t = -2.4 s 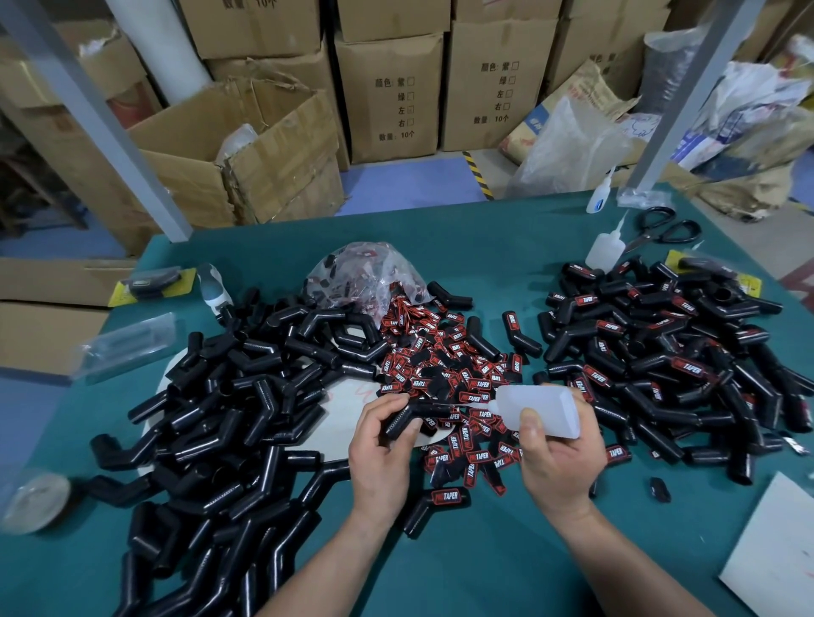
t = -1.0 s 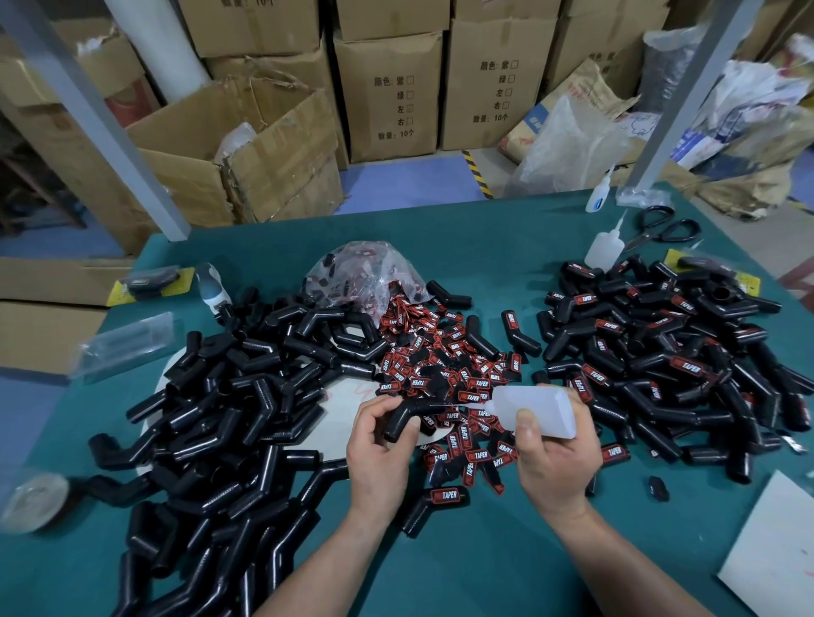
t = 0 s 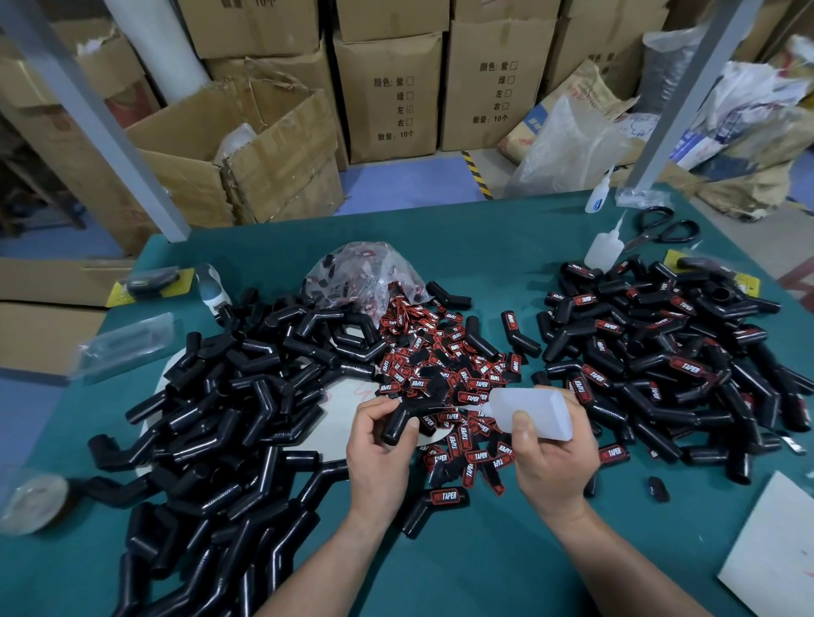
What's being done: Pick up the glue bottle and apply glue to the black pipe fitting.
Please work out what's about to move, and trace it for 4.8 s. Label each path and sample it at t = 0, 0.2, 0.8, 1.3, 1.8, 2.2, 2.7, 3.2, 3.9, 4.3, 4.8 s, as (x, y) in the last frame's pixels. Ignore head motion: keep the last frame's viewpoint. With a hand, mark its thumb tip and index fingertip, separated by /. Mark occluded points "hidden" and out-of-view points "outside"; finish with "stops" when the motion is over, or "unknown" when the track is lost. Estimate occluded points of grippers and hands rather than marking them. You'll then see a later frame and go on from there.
right hand: (517, 406)/(529, 395) (519, 405)/(530, 397) (534, 401)/(538, 390) (528, 403)/(533, 391) (513, 410)/(526, 397) (531, 402)/(536, 390) stops

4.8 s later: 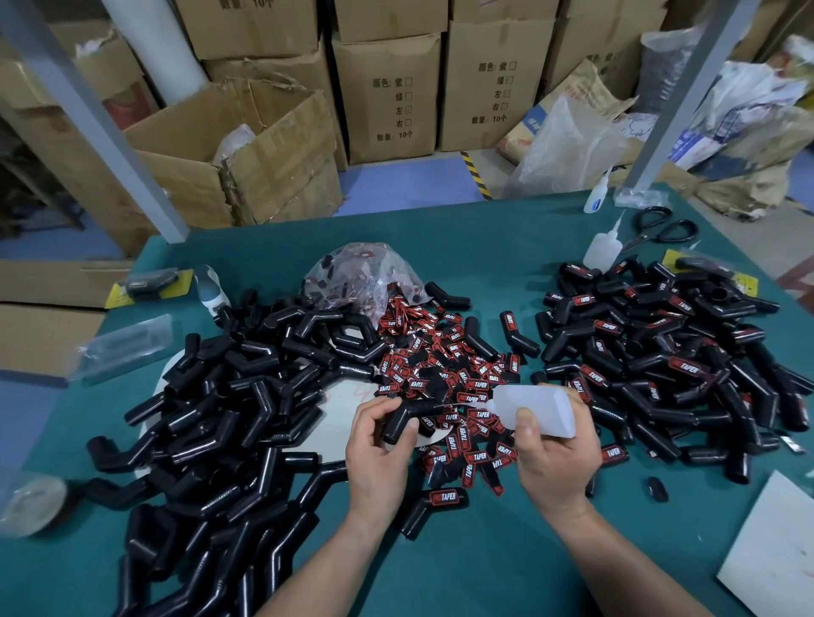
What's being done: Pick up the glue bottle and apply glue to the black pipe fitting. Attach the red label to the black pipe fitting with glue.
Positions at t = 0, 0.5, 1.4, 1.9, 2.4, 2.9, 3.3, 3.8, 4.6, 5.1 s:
white glue squeeze bottle: (530, 408) (530, 408) (531, 408) (528, 412) (527, 408) (534, 365) (525, 382) stops
black bent pipe fitting: (407, 410) (407, 409) (408, 410) (408, 410) (409, 411) (405, 409) (386, 403) (384, 401) (402, 406) (411, 410)
left hand: (412, 422)/(401, 402) (411, 421)/(400, 401) (413, 420)/(403, 400) (412, 420)/(403, 399) (415, 422)/(404, 400) (410, 420)/(400, 400) (390, 410)/(380, 388) (392, 407)/(385, 390) (405, 412)/(397, 393) (418, 421)/(409, 394)
right hand: (532, 403)/(536, 392) (531, 403)/(532, 392) (532, 401)/(536, 391) (529, 406)/(532, 395) (526, 402)/(536, 392) (530, 378)/(536, 354) (514, 395)/(531, 387) (484, 403)/(484, 398) (446, 423)/(446, 412) (470, 398)/(463, 389)

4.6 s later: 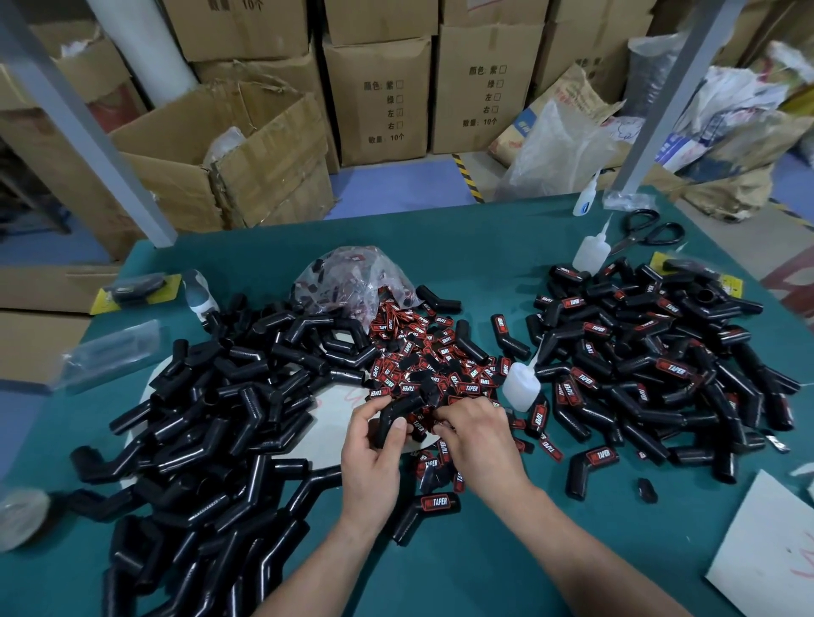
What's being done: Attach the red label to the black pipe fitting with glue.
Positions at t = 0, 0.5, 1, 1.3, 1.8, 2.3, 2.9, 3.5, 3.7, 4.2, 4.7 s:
black bent pipe fitting: (393, 411) (402, 415) (413, 425) (413, 426) (412, 427) (411, 427) stops
red logo label: hidden (448, 401) (437, 418) (432, 423) stops
left hand: (396, 418)/(387, 398) (409, 426)/(400, 399) (423, 433)/(418, 404) (425, 433)/(419, 404) (424, 433)/(420, 409) (422, 434)/(416, 409) (419, 431)/(414, 409) (414, 425)/(407, 405) stops
right hand: (438, 427)/(437, 416) (461, 403)/(454, 393) (452, 415)/(446, 413) (442, 424)/(443, 421) (444, 424)/(444, 421) (444, 423)/(443, 419) (441, 422)/(441, 415) (442, 414)/(439, 399) (435, 423)/(431, 412) (432, 425)/(434, 396) (431, 426)/(437, 395)

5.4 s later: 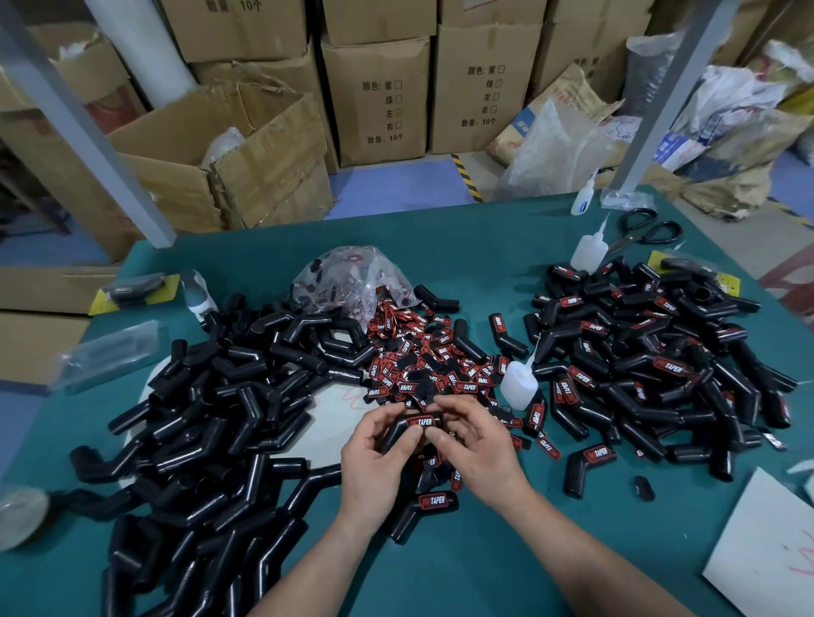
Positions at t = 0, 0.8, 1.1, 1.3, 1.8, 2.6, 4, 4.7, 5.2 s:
left hand: (418, 426)/(403, 405) (421, 432)/(413, 407) (415, 431)/(412, 414) (412, 432)/(410, 413) (411, 433)/(412, 417) stops
right hand: (428, 429)/(432, 396) (434, 425)/(431, 402) (430, 431)/(432, 403) (430, 429)/(431, 402) (429, 432)/(431, 406) (424, 432)/(423, 425) (426, 432)/(427, 424) (423, 440)/(429, 424) (433, 431)/(431, 409)

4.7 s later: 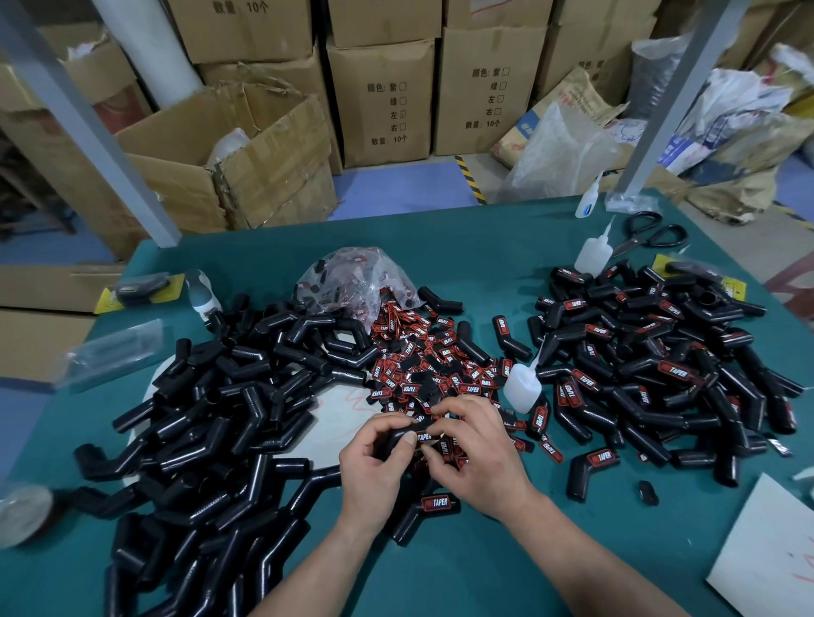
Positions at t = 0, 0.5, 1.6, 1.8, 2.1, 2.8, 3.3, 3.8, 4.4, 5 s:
right hand: (426, 442)/(433, 427) (436, 434)/(434, 411) (436, 432)/(433, 420) (433, 434)/(431, 420) (427, 441)/(422, 426) (428, 441)/(424, 421) (435, 435)/(435, 411) (429, 440)/(434, 412) (452, 418)/(445, 405) (438, 434)/(435, 414)

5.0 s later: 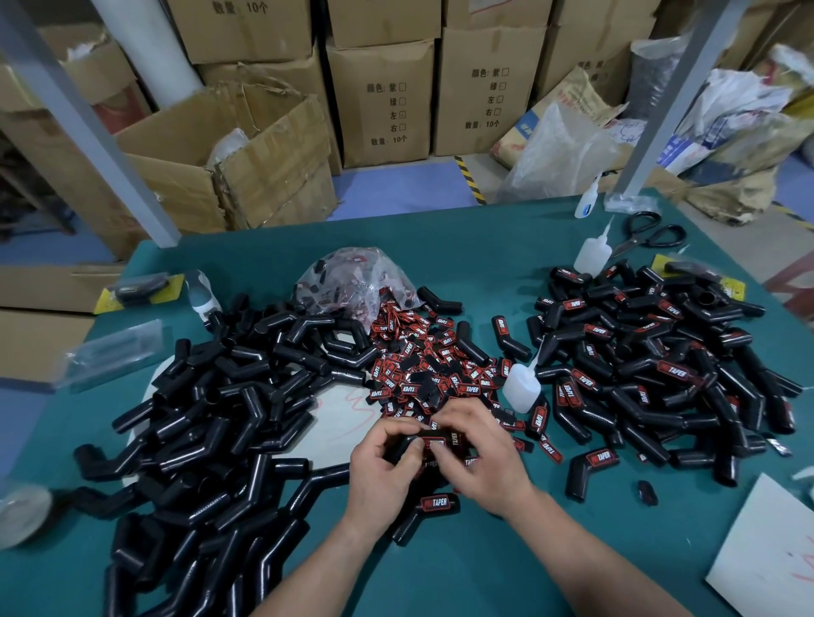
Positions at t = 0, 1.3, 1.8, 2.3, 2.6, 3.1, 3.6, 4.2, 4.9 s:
red logo label: (432, 440) hidden hidden hidden (427, 432) stops
left hand: (417, 440)/(419, 426) (419, 439)/(412, 412) (419, 438)/(409, 409) (419, 438)/(408, 409) (419, 440)/(408, 411) (410, 440)/(407, 410) (407, 428)/(406, 411) (413, 433)/(418, 421) (416, 434)/(417, 422)

